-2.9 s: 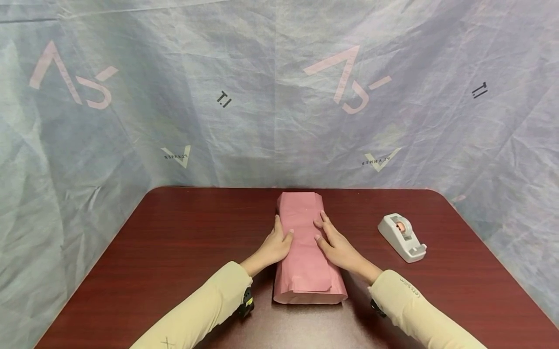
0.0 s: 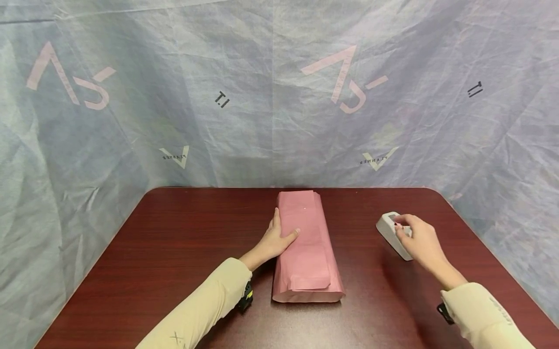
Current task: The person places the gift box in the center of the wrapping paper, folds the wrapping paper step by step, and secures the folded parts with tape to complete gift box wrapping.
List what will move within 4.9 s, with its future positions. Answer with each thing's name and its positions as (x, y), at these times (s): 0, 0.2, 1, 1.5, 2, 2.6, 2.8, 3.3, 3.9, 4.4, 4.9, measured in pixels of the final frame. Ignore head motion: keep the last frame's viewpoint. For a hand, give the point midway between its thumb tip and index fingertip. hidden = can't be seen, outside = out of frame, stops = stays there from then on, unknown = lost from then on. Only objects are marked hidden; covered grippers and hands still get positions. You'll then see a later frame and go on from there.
piece of clear tape: hidden hidden (414, 239) (415, 240) (413, 243) (414, 238) (413, 239) (414, 242) (414, 244) (413, 245) (410, 250)
right hand: (398, 224) (416, 233) (418, 245) (418, 246) (418, 249) (418, 243) (419, 242) (420, 246) (419, 247) (416, 246) (414, 252)

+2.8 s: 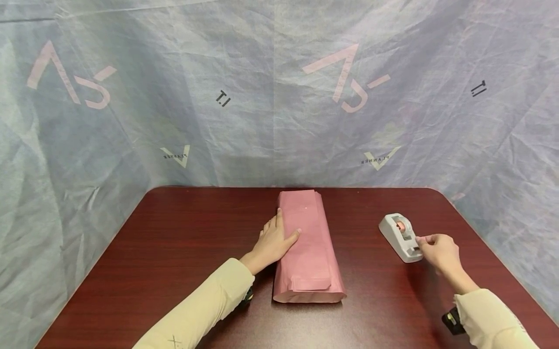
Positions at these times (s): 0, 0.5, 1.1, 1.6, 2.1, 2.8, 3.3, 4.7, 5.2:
piece of clear tape: (416, 239) (416, 242) (416, 244) (416, 246) (413, 251) (414, 256) (414, 255) (349, 231) (317, 229)
right hand: (422, 243) (422, 246) (421, 248) (418, 247) (416, 253) (413, 260) (414, 260) (350, 236) (319, 234)

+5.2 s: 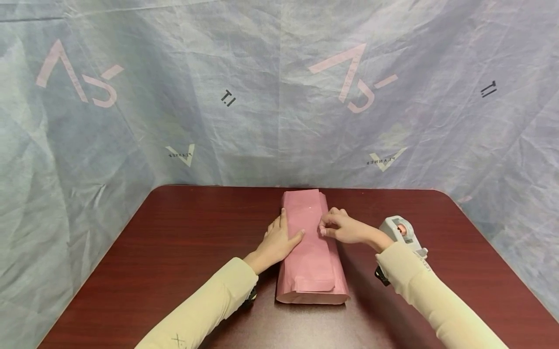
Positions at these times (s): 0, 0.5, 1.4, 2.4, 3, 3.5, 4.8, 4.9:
right hand: (323, 235) (326, 234) (337, 236) (326, 219) (321, 241) stops

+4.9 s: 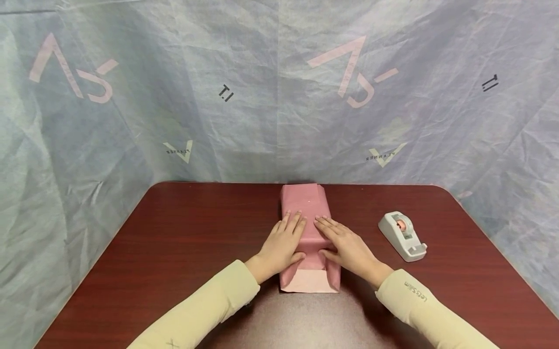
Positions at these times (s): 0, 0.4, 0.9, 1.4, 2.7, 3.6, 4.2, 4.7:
right hand: (319, 238) (319, 238) (317, 238) (320, 236) (334, 258) (338, 271) (338, 269) (336, 259)

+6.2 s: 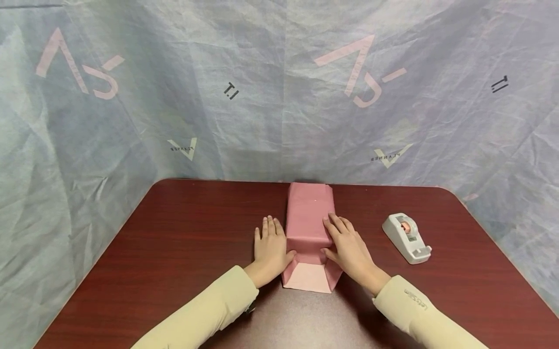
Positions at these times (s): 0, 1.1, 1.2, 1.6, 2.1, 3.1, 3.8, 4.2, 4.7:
left hand: (287, 235) (285, 253) (284, 257) (283, 257) (284, 253) (284, 264) (285, 258) (295, 230) (299, 234)

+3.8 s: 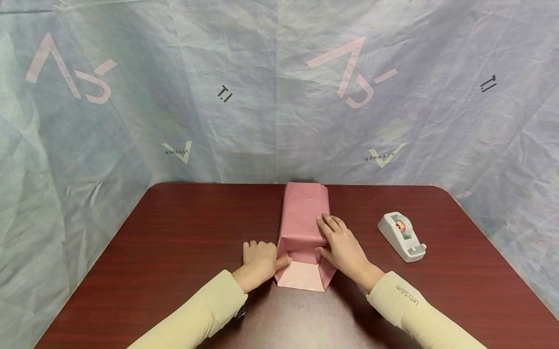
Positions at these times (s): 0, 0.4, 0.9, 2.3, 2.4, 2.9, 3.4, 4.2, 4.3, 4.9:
left hand: (281, 260) (291, 231) (295, 235) stops

